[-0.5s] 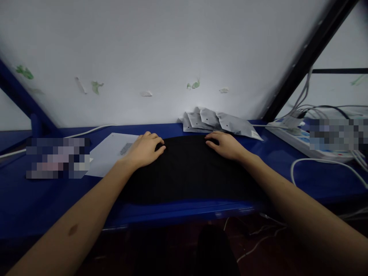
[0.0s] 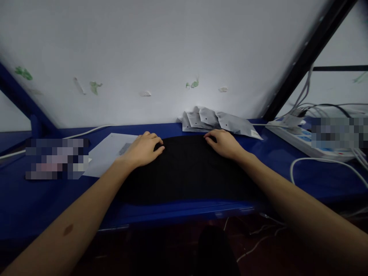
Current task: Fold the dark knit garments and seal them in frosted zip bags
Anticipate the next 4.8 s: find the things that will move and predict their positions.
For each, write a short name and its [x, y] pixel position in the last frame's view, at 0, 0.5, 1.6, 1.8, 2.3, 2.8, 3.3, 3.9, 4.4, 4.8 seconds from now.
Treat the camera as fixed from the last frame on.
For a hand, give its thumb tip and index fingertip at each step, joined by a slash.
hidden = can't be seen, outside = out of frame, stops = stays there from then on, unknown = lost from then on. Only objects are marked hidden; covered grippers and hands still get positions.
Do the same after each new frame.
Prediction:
black knit garment: [187, 170] [186, 170] [186, 165] [187, 168] [188, 171] [187, 171] [188, 170] [187, 168] [182, 167] [183, 163]
left hand: [164, 147]/[163, 146] [159, 140]/[160, 137] [156, 134]/[159, 132] [161, 137]/[164, 136] [165, 148]/[165, 150] [165, 148]/[164, 149] [164, 148]/[163, 148] [163, 147]/[163, 147] [130, 197]/[135, 194] [128, 177]/[131, 176]
right hand: [206, 139]/[203, 139] [206, 134]/[204, 133] [215, 129]/[213, 127] [216, 132]/[212, 132] [207, 140]/[207, 141] [203, 140]/[210, 146] [204, 139]/[211, 147] [208, 142]/[210, 148] [244, 192]/[236, 187] [242, 172]/[236, 168]

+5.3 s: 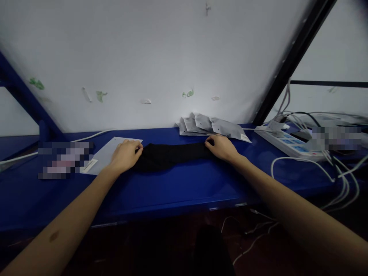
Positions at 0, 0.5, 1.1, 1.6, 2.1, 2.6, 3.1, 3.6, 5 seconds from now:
black knit garment: [174, 156] [175, 158] [175, 157] [175, 157] [179, 155] [183, 156] [182, 155] [168, 160] [193, 162]
frosted zip bag: [108, 155] [108, 155] [108, 155] [108, 155] [108, 155] [108, 155] [108, 155] [108, 155] [151, 143]
left hand: [142, 149]/[143, 150] [143, 151]/[144, 151] [142, 151]/[143, 150] [143, 148]/[144, 147] [195, 174]/[188, 170] [194, 174]/[189, 172] [200, 180]/[193, 183] [203, 185]/[197, 185] [153, 152]/[154, 151]
right hand: [207, 142]/[206, 142] [210, 143]/[213, 143] [211, 144]/[212, 142] [211, 143]/[211, 144] [211, 142]/[211, 143] [216, 143]/[215, 142] [202, 119]/[194, 117] [167, 151]/[159, 145] [193, 148]/[189, 146]

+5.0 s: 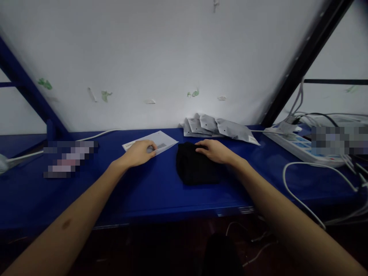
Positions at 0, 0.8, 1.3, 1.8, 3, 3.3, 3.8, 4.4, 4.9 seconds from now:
black knit garment: [197, 164] [188, 165] [185, 174] [183, 166] [176, 155] [171, 154] [167, 150] [169, 149] [173, 151]
frosted zip bag: [154, 143] [159, 146] [167, 145] [163, 142] [170, 141] [168, 141] [169, 139] [167, 142] [170, 143]
left hand: [155, 152]/[157, 151] [167, 159]/[173, 158] [167, 145]/[168, 147] [171, 148]/[173, 148] [165, 156]/[164, 158] [160, 155]/[162, 156] [157, 149]/[162, 147] [153, 151]/[154, 144] [157, 151]/[162, 149]
right hand: [196, 150]/[192, 147] [190, 146]/[183, 143] [179, 161]/[176, 162] [174, 151]/[176, 151] [175, 147]/[172, 150] [170, 163]/[164, 159] [172, 152]/[165, 154] [183, 149]/[181, 145] [186, 147]/[186, 144]

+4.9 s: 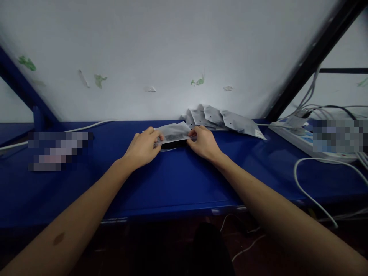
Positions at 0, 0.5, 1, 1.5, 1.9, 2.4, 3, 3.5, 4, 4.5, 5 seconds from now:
frosted zip bag: [173, 134] [176, 135] [174, 135] [176, 135] [172, 134] [169, 130] [171, 154] [138, 140] [129, 132] [120, 125] [120, 125]
left hand: [157, 144]/[163, 141] [166, 147]/[168, 143] [158, 154]/[164, 141] [156, 151]/[165, 142] [162, 146]/[163, 147] [160, 137]/[161, 139] [179, 157]/[179, 155] [149, 139]/[140, 134] unknown
right hand: [189, 139]/[188, 137] [191, 139]/[191, 136] [193, 137]/[194, 136] [195, 137]/[197, 137] [177, 143]/[175, 137] [176, 136]/[174, 139] [198, 141]/[193, 138] [201, 137]/[199, 138] [200, 137]/[198, 140] [204, 135]/[203, 138] [237, 134]/[253, 130]

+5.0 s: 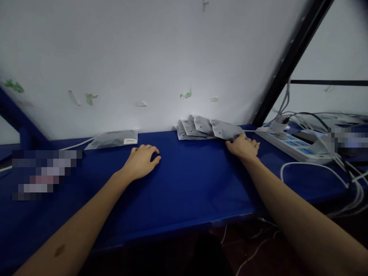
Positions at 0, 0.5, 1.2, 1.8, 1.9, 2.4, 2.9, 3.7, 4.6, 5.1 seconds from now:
frosted zip bag: [228, 130] [222, 143] [171, 169] [170, 168] [169, 168] [168, 169] [166, 168] [167, 170] [167, 170] [169, 172]
left hand: [160, 157]/[159, 154] [156, 146]/[156, 142] [166, 156]/[162, 154] [175, 163]/[170, 152] [175, 162]/[170, 152] [174, 161]/[170, 153] [172, 158]/[169, 147] [172, 158]/[168, 148] [172, 155]/[170, 149] [176, 156]/[175, 145]
right hand: [228, 142]/[242, 137] [214, 140]/[216, 140] [171, 143]/[173, 148] [175, 148]/[180, 154] [179, 154]/[183, 160] [190, 161]/[194, 168] [189, 147]/[191, 147] [188, 149]/[190, 147] [185, 151]/[187, 150] [178, 154]/[180, 157]

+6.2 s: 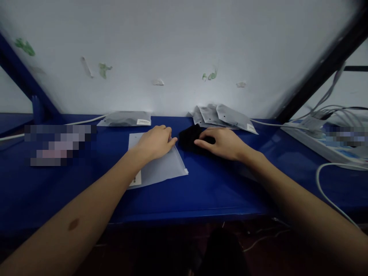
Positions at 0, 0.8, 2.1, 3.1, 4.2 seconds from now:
frosted zip bag: [157, 161] [151, 158] [117, 151] stops
black knit garment: [194, 140] [190, 142] [214, 144] [201, 140] [200, 140]
left hand: [176, 138]/[170, 141] [183, 143]/[171, 138] [181, 142]/[175, 143] [168, 133]/[166, 133] [163, 135]/[163, 134]
right hand: [195, 142]/[200, 144] [194, 146]/[194, 146] [259, 136]/[262, 140] [238, 129]/[237, 131] [235, 136]/[231, 131]

